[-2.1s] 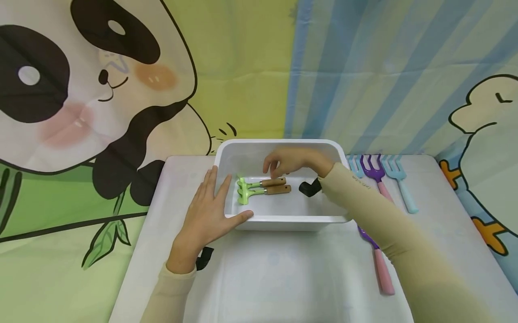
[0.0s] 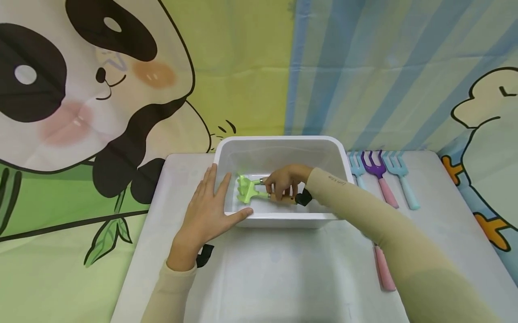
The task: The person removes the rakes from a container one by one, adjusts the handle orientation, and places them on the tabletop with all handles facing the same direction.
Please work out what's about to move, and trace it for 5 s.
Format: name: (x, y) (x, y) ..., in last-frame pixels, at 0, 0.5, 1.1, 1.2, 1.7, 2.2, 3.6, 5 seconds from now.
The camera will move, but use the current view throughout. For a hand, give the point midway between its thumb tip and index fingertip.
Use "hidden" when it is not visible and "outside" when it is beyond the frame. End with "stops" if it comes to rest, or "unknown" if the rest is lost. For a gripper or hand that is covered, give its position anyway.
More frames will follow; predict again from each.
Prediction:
green rake with wooden handle: (266, 196) (275, 190) (301, 179) (308, 179) (361, 186) (402, 205) (407, 240) (405, 242)
right hand: (271, 199) (279, 194) (305, 185) (313, 185) (364, 196) (404, 213) (409, 247) (412, 232)

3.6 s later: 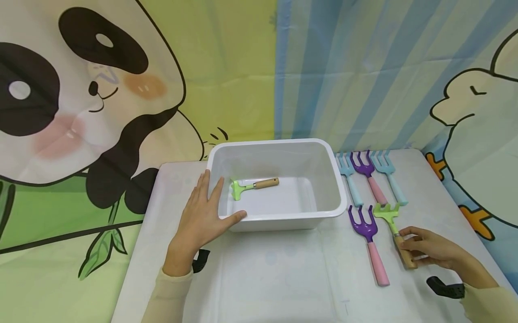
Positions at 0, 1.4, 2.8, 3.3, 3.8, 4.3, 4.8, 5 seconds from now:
green rake with wooden handle: (254, 186) (254, 186) (254, 186) (254, 186) (254, 186) (255, 188) (258, 197) (259, 198)
right hand: (399, 241) (400, 226) (276, 160) (256, 169) (260, 184) (262, 189) (266, 201) (268, 202)

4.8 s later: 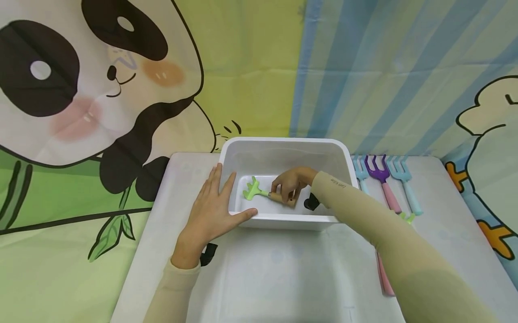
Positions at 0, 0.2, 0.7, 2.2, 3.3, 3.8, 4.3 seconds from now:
green rake with wooden handle: (269, 195) (270, 196) (274, 189) (399, 195) (443, 246) (439, 244) hidden
right hand: (276, 200) (278, 201) (282, 195) (405, 206) (443, 256) (441, 257) unknown

